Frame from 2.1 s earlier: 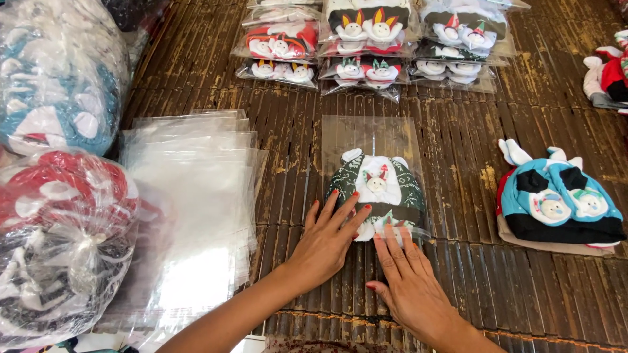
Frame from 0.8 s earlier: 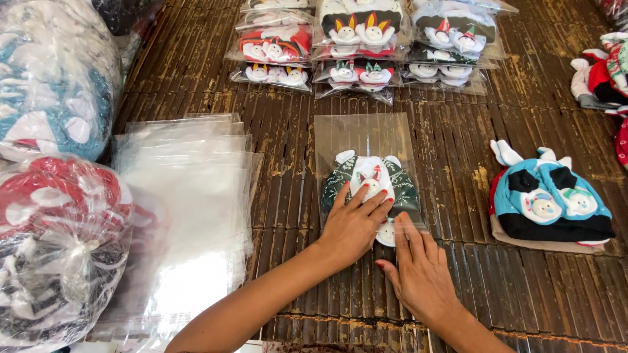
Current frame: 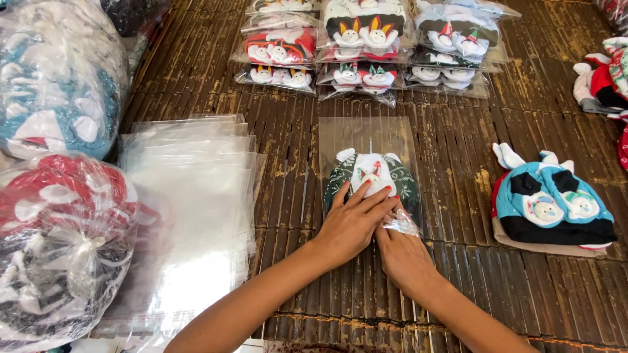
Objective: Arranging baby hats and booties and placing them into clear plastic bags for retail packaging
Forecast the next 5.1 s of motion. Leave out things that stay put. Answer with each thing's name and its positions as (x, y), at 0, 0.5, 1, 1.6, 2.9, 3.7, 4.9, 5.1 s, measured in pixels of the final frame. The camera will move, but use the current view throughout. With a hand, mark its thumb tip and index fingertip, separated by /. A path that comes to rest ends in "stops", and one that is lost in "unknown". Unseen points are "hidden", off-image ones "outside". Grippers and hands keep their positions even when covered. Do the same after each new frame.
green and white baby hat with matching booties: (372, 186) (368, 156) (370, 153) (369, 152) (371, 151) (372, 158) (377, 159) (379, 158)
clear plastic bag: (370, 175) (368, 168) (369, 170) (370, 171) (372, 167) (373, 160) (377, 159) (379, 158)
left hand: (377, 224)/(395, 200) (385, 212)/(398, 194) (393, 225)/(397, 198) (328, 185)/(328, 172) (322, 184)/(320, 181) (335, 185)/(326, 178) (349, 176)/(343, 159) (349, 176)/(344, 159)
right hand: (385, 245)/(383, 227) (365, 204)/(359, 172) (358, 206)/(365, 168) (437, 191)/(431, 199) (429, 184)/(425, 185) (428, 180)/(430, 176) (413, 190)/(417, 171) (415, 192)/(416, 174)

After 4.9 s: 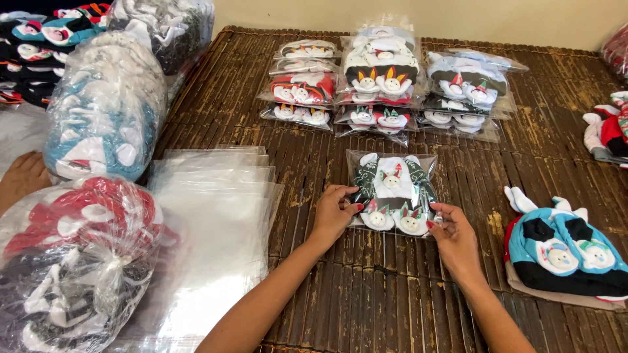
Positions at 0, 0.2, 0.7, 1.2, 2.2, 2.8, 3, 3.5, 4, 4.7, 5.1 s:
green and white baby hat with matching booties: (391, 192) (393, 191) (455, 170) (464, 156) (466, 151) stops
clear plastic bag: (391, 192) (393, 191) (455, 170) (464, 155) (466, 150) stops
blue baby hat with white ears and black brim: (565, 252) (565, 252) (565, 252) (565, 252) (563, 228) (377, 267) (378, 265) (377, 249) (380, 250) stops
blue baby bootie with white animal face: (590, 244) (590, 244) (590, 244) (590, 244) hidden (394, 256) (394, 258) (392, 246) (394, 250) (401, 234) (450, 232)
blue baby bootie with white animal face: (549, 246) (549, 246) (549, 246) hidden hidden (359, 272) (360, 269) (355, 250) (357, 254) stops
left hand: (363, 206)/(358, 189) (363, 207)/(359, 189) (420, 180)/(422, 162) (429, 170)/(434, 161) (368, 249)/(377, 243) (367, 250)/(362, 218) (364, 245)/(365, 212) (350, 228)/(353, 183) (348, 232)/(356, 180) (371, 230)/(381, 214) (368, 248)/(376, 231)
right hand: (427, 224)/(432, 205) (429, 226)/(431, 208) (494, 200)/(488, 187) (507, 186)/(501, 173) (573, 236)/(570, 232) (405, 247)/(404, 247) (398, 252)/(407, 251) (395, 240)/(411, 222) (413, 235)/(408, 227) (417, 248)/(405, 228) (462, 263)/(444, 226)

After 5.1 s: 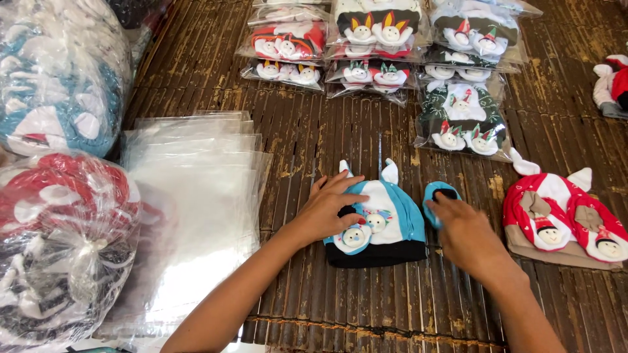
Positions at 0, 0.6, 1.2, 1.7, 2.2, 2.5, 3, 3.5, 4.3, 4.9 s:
blue baby hat with white ears and black brim: (375, 223) (372, 225) (372, 222) (372, 223) (374, 222) (371, 223) (368, 226) (369, 219) (369, 207) (374, 204)
blue baby bootie with white animal face: (350, 230) (344, 231) (341, 236) (340, 233) (338, 228) (334, 240) (337, 234) (337, 234) (345, 216) (350, 210)
left hand: (358, 221)/(366, 203) (353, 221)/(359, 203) (371, 178)/(358, 186) (390, 186)/(377, 186) (388, 181)/(377, 181) (387, 178)/(379, 176) (345, 177)/(324, 197) (355, 192)/(351, 183) (355, 178)/(351, 149) (357, 150)/(338, 124)
right hand: (453, 232)/(435, 196) (374, 258)/(364, 227) (357, 262)/(335, 238) (363, 266)/(345, 239) (352, 248)/(344, 226) (345, 263)/(334, 241) (410, 202)/(410, 203) (395, 192)/(397, 185) (371, 211)/(372, 184) (364, 216)/(352, 201)

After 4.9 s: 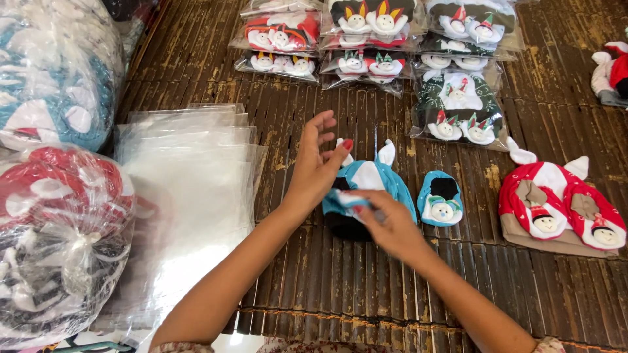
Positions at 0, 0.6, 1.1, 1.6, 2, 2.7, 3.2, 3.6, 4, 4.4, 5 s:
blue baby bootie with white animal face: (345, 202) (409, 177) (351, 236) (344, 241) (349, 239) (346, 239) (344, 243) (351, 240) stops
left hand: (352, 141)/(332, 115) (339, 230)/(346, 214) (345, 207)/(345, 207) (338, 222)/(350, 214) (327, 234)/(348, 217) (333, 231)/(339, 221) (333, 233)/(340, 218) (339, 255)/(341, 249) (333, 254)/(338, 246) (333, 261)/(332, 259) (337, 234)/(342, 235)
right hand: (360, 208)/(347, 194) (432, 170)/(426, 172) (358, 259)/(354, 240) (340, 257)/(345, 224) (370, 247)/(368, 235) (352, 255)/(355, 239) (354, 255)/(354, 244) (364, 238)/(360, 225) (357, 234)/(356, 223) (358, 230)/(360, 226) (364, 234)/(363, 236)

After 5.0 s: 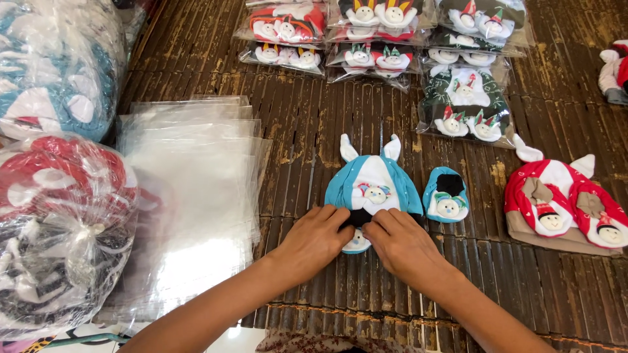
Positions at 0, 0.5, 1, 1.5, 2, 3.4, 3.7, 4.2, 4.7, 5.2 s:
blue baby hat with white ears and black brim: (373, 193) (373, 194) (374, 194) (374, 194) (374, 194) (380, 193) (380, 192) (376, 187) (377, 177) (379, 177)
blue baby bootie with white animal face: (446, 194) (446, 194) (446, 194) (446, 194) (446, 194) (392, 233) (384, 241) (389, 231) (388, 219) (400, 219)
left hand: (343, 230)/(347, 230) (335, 229)/(348, 222) (338, 236)/(340, 235) (337, 232)/(350, 223) (337, 230)/(349, 223) (383, 210)/(386, 208) (380, 209)/(384, 208) (387, 213)/(393, 206) (388, 198)/(400, 190) (386, 206)/(395, 199)
right hand: (370, 230)/(369, 232) (372, 237)/(371, 233) (367, 243)/(367, 235) (368, 240)/(372, 230) (370, 233)/(368, 228) (407, 247)/(401, 227) (391, 255)/(378, 231) (392, 240)/(391, 214) (386, 235)/(390, 206) (422, 215)/(418, 201)

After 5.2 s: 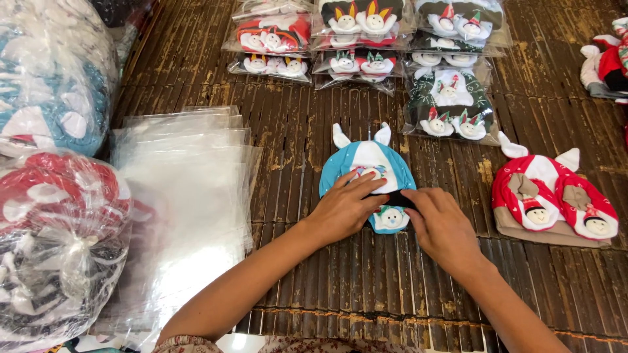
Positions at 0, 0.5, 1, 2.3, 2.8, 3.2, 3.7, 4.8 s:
left hand: (376, 206)/(385, 199) (379, 209)/(384, 204) (379, 211)/(381, 205) (378, 214)/(377, 209) (372, 201)/(372, 203) (336, 209)/(337, 203) (333, 212)/(333, 211) (332, 215)/(337, 204)
right hand: (410, 213)/(406, 200) (409, 217)/(407, 210) (408, 217)/(410, 213) (402, 212)/(400, 202) (418, 205)/(413, 194) (384, 214)/(379, 207) (360, 210)/(362, 206) (360, 212)/(358, 206)

